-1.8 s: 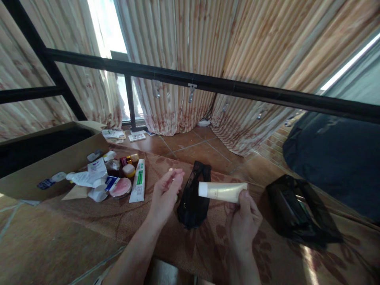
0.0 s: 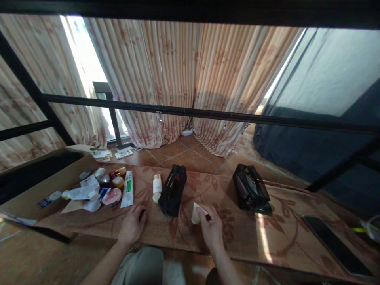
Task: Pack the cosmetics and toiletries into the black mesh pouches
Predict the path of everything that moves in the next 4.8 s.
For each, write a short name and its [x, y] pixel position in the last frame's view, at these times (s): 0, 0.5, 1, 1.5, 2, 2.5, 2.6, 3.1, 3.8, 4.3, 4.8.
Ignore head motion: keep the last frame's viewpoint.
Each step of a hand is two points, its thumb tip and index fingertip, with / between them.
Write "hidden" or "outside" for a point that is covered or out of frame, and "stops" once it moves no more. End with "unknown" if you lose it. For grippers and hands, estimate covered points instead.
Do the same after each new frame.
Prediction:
cream tube with white cap: [197, 213] [201, 208] [204, 210] [199, 217] [195, 210] [196, 212] [196, 212] [194, 216] [192, 218] [216, 229] [213, 219]
slim black mesh pouch: [173, 191] [173, 191] [173, 191] [173, 191] [173, 191] [173, 191] [173, 191] [173, 191] [178, 196] [193, 208] [195, 208]
left hand: [146, 212]/[147, 213] [147, 211]/[146, 211] [147, 210]/[146, 210] [145, 212]/[147, 212] [145, 213]/[147, 213] [145, 214]/[148, 213] [145, 214]/[148, 213] [146, 216]/[149, 214] [174, 225]/[179, 207] [182, 238]/[184, 222] [184, 237]/[184, 223]
right hand: [200, 210]/[198, 207] [206, 203]/[202, 202] [212, 209]/[207, 208] [198, 219]/[198, 214] [195, 210]/[196, 208] [190, 214]/[191, 208] [190, 214]/[191, 207] [185, 217]/[188, 213] [184, 225]/[182, 212] [205, 229]/[205, 224] [206, 219]/[206, 216]

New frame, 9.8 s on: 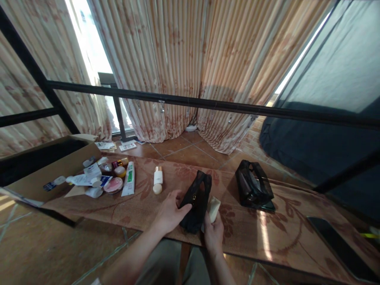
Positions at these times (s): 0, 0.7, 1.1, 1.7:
left hand: [188, 204]/[184, 193] [186, 213]/[189, 205] [185, 207]/[183, 200] [171, 209]/[175, 204]
right hand: [205, 211]/[206, 206] [198, 211]/[198, 206] [207, 208]/[205, 205] [214, 207]/[209, 204]

